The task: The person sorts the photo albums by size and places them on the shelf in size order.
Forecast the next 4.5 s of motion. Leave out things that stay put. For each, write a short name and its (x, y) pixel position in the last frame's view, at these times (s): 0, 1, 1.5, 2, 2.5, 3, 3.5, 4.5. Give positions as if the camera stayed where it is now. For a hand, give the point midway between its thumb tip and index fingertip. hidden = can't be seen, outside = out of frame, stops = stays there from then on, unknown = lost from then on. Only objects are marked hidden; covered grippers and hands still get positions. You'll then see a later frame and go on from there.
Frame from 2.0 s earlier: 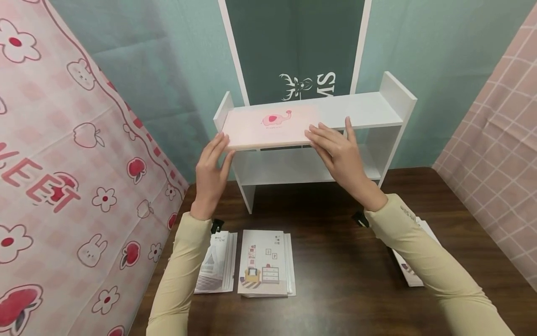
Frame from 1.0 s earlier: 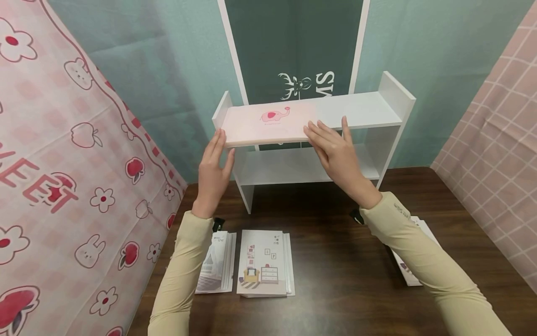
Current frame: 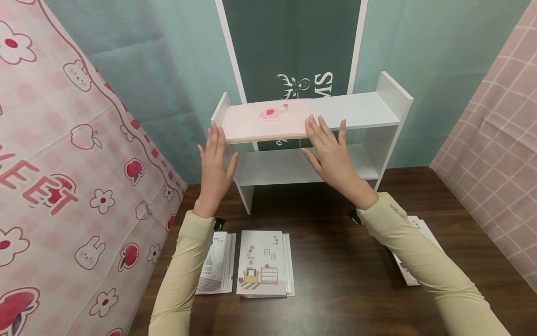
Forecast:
right hand: (309, 135) (309, 132) (313, 132) (321, 144) (318, 156) (317, 164) (317, 169) (319, 180)

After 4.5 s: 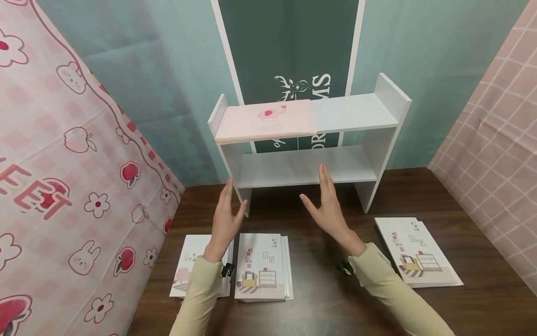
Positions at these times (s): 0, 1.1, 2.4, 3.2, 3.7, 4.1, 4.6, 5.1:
left hand: (242, 192) (243, 206) (247, 220) (246, 225) (245, 229) (246, 234) (248, 239) (249, 241)
right hand: (317, 182) (317, 196) unknown

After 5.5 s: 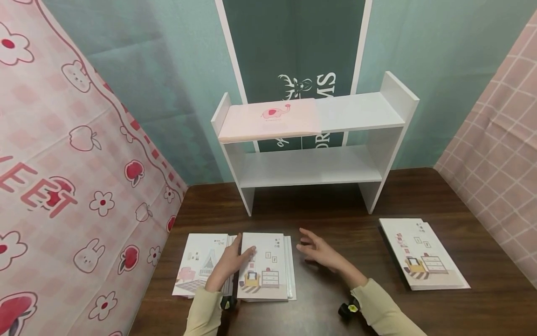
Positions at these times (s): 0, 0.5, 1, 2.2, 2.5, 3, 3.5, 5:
stack of white albums with room illustration: (265, 266) (265, 266) (265, 266) (265, 266) (265, 266) (265, 266) (268, 264) (268, 255)
left hand: (250, 243) (251, 244) (253, 248) (254, 254) (252, 254) (254, 257) (256, 266) (253, 262)
right hand: (304, 240) (304, 244) (302, 250) (302, 253) (302, 255) (297, 260) (294, 270) (297, 267)

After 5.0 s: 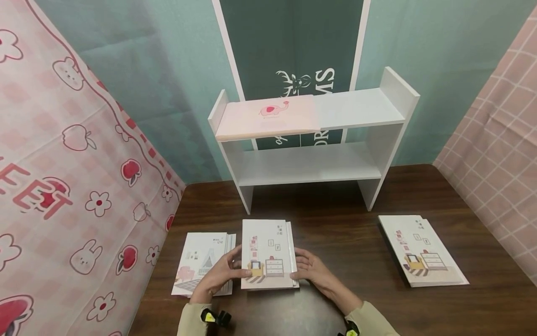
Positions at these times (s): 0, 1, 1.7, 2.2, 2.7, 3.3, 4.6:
stack of white albums with room illustration: (268, 254) (268, 251) (267, 246) (266, 242) (266, 239) (266, 234) (266, 226)
left hand: (252, 261) (252, 260) (252, 254) (251, 251) (250, 248) (250, 242) (250, 234)
right hand: (297, 265) (297, 262) (297, 256) (296, 251) (295, 248) (296, 242) (296, 235)

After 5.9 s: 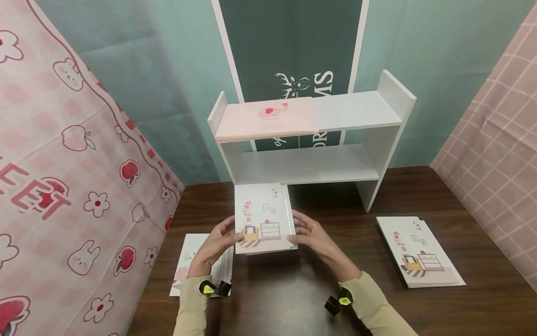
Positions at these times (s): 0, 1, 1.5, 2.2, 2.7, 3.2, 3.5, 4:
stack of white albums with room illustration: (263, 218) (262, 212) (262, 207) (262, 203) (260, 201) stops
left hand: (246, 226) (245, 220) (245, 215) (241, 210) (240, 207) (238, 208) (240, 213) (250, 221)
right hand: (294, 227) (293, 221) (292, 216) (291, 215) (291, 214) (288, 215) (284, 220) (281, 225)

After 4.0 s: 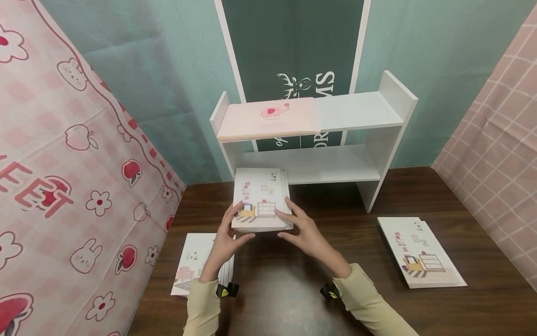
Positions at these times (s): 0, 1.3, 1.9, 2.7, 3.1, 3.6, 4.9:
stack of white albums with room illustration: (262, 198) (262, 197) (261, 194) (262, 192) (262, 191) (261, 190) (261, 185)
left hand: (252, 220) (256, 223) (255, 219) (254, 216) (254, 215) (254, 213) (254, 207)

